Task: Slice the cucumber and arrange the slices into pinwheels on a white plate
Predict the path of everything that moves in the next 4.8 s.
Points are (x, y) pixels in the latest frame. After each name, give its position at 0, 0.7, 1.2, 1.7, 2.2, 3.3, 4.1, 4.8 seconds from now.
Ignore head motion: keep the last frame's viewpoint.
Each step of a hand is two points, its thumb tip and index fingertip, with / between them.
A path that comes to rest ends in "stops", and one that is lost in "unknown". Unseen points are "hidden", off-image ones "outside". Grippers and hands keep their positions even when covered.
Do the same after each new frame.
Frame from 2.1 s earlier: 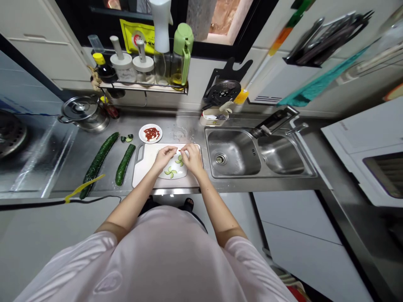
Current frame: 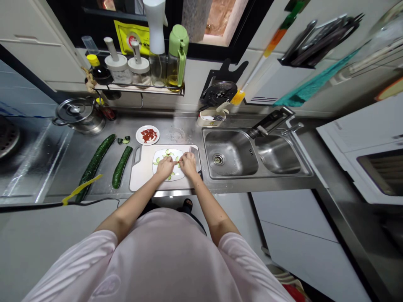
small red chili piece: hidden hidden hidden hidden hidden hidden (158, 148) (167, 166)
left hand: (174, 164)/(178, 163) (173, 164)/(176, 162) (160, 153)/(160, 150) (142, 141)/(142, 138) (142, 136)/(143, 136) (142, 134)/(142, 135) (160, 147)/(157, 146) (168, 168)/(166, 164)
right hand: (181, 161)/(180, 161) (182, 161)/(181, 161) (186, 161)/(185, 161) (183, 166)/(183, 167) (184, 168)/(184, 168) (182, 171)/(181, 172) (177, 165)/(176, 165) (170, 167)/(168, 167)

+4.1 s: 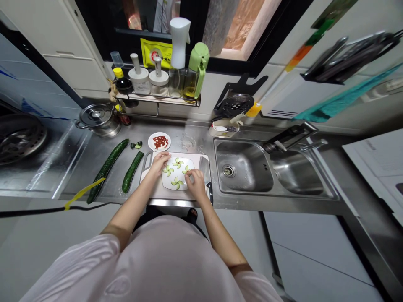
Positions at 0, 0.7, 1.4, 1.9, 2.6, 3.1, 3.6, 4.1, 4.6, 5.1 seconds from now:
small red chili piece: (169, 156) (177, 176) (176, 179) (177, 181) hidden hidden hidden hidden (177, 183) (177, 183)
left hand: (171, 156)/(168, 155) (178, 178)/(177, 174) (177, 181)/(176, 177) (172, 179)/(171, 176) (172, 185)/(176, 183) (172, 186)/(177, 184) (172, 185)/(177, 184) (172, 185)/(176, 183) (160, 164)/(162, 161) (157, 150)/(156, 149)
right hand: (187, 176)/(186, 176) (180, 177)/(178, 176) (178, 180)/(177, 181) (180, 180)/(179, 181) (178, 182)/(178, 182) (179, 183)/(178, 182) (179, 183)/(178, 183) (179, 183)/(178, 183) (185, 182)/(183, 182) (188, 183)/(186, 183)

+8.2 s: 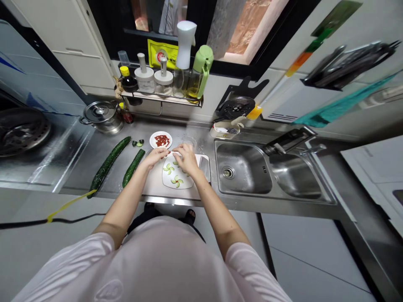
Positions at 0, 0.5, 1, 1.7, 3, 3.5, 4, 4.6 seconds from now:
small red chili piece: (170, 151) (171, 156) (173, 163) hidden hidden hidden hidden (169, 168)
left hand: (171, 152)/(170, 155) (172, 158)/(170, 160) (166, 160)/(165, 159) (166, 167)/(163, 162) (168, 168)/(165, 162) (168, 168)/(165, 162) (168, 167)/(164, 162) (163, 176)/(162, 172)
right hand: (174, 153)/(172, 152) (172, 157)/(171, 157) (174, 162)/(173, 163) (170, 168)/(170, 169) (171, 168)/(171, 168) (171, 167)/(171, 168) (177, 167)/(176, 167) (198, 183)/(198, 179)

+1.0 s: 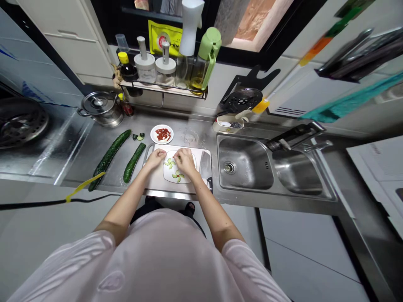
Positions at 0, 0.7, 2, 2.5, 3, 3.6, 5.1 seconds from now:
small red chili piece: (190, 165) (190, 165) (190, 165) (190, 165) (190, 165) (190, 165) (196, 159)
left hand: (167, 154)/(166, 154) (167, 162)/(164, 156) (169, 162)/(166, 157) (169, 162)/(166, 157) (169, 161)/(165, 156) (164, 170)/(163, 166) (166, 174)/(163, 163)
right hand: (175, 157)/(175, 158) (172, 162)/(171, 163) (172, 162)/(172, 163) (172, 162)/(172, 163) (178, 162)/(177, 161) (199, 178)/(199, 174) (200, 177)/(203, 171)

